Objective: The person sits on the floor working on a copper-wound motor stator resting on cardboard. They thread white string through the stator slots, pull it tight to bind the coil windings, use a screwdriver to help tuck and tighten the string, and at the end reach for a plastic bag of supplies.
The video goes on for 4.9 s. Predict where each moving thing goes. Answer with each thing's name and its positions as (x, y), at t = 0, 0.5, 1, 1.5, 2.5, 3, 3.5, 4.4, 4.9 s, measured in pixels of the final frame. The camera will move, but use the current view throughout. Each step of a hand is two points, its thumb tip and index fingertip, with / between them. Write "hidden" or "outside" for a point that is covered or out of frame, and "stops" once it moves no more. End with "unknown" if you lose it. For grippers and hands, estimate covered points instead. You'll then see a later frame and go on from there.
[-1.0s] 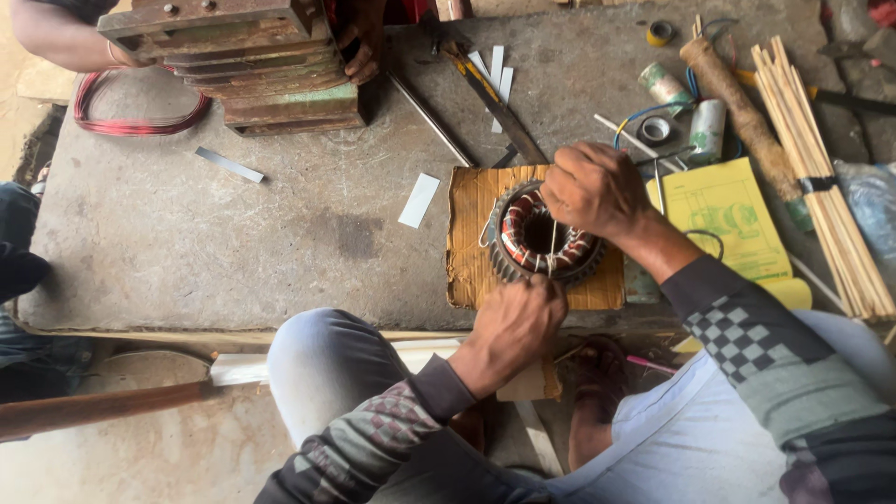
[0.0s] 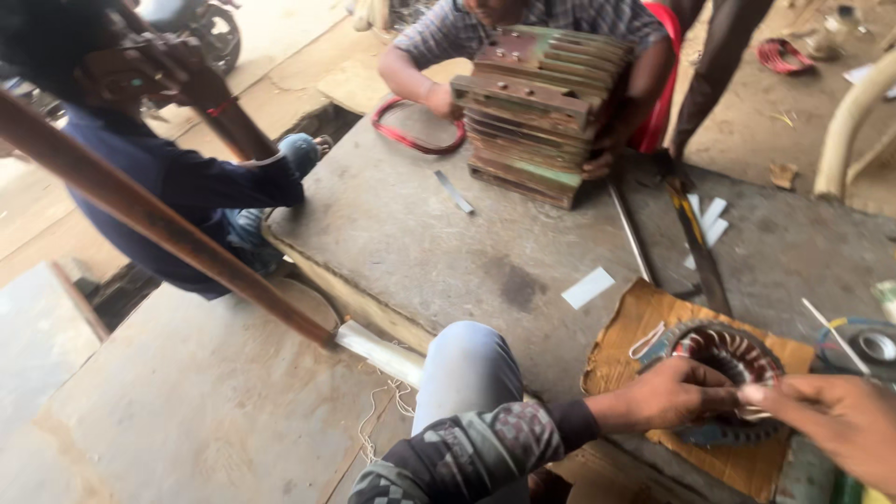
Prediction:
white binding string: (750, 412) (755, 410) (751, 391) (750, 385) (732, 393) (729, 404) (729, 409) (731, 413) (706, 423)
left hand: (737, 400)/(733, 417) (736, 401)/(742, 403) (751, 420)/(740, 420) (748, 411)/(719, 402) (729, 391)/(721, 395) (718, 401)/(713, 401) (716, 459)/(691, 443) (660, 407)/(662, 405) (715, 459)/(691, 464)
right hand: (760, 398)/(755, 407) (778, 414)/(814, 439) (756, 365)/(768, 385) (749, 375)/(775, 388) (759, 394)/(782, 402) (763, 405)/(785, 412) (758, 373)/(799, 382) (808, 391)/(854, 410) outside

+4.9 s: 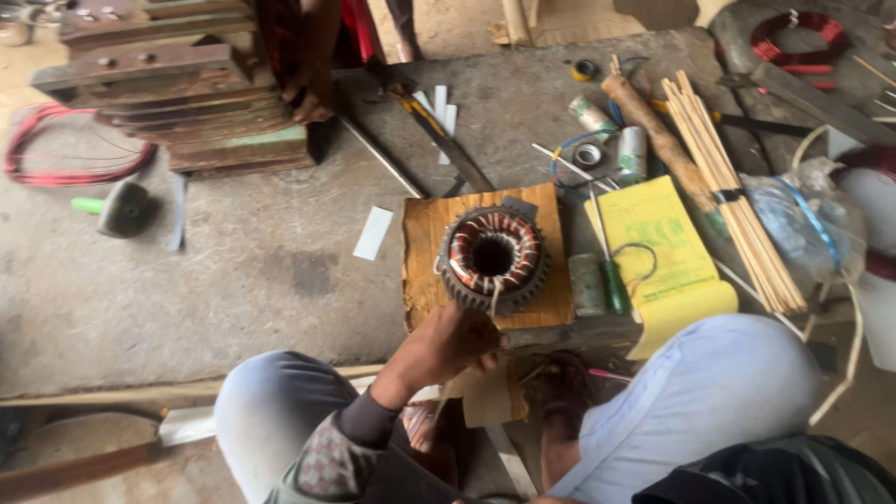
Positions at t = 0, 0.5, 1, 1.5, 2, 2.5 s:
bundle of thin wooden sticks: (728, 195) (728, 195) (728, 195) (728, 195) (724, 173) (759, 153)
thick rough wooden stick: (661, 143) (661, 143) (661, 143) (661, 143) (661, 143) (726, 106)
left hand: (504, 329)/(497, 340) (286, 188)/(275, 207) (271, 173)/(272, 194) (497, 279)/(478, 251) (496, 293)/(505, 275) (494, 278)/(494, 268)
right hand: (476, 503)/(474, 471) (601, 206)/(610, 206) (723, 106)/(738, 124) (717, 112)/(736, 97) (671, 187)/(714, 122) (738, 111)/(810, 66)

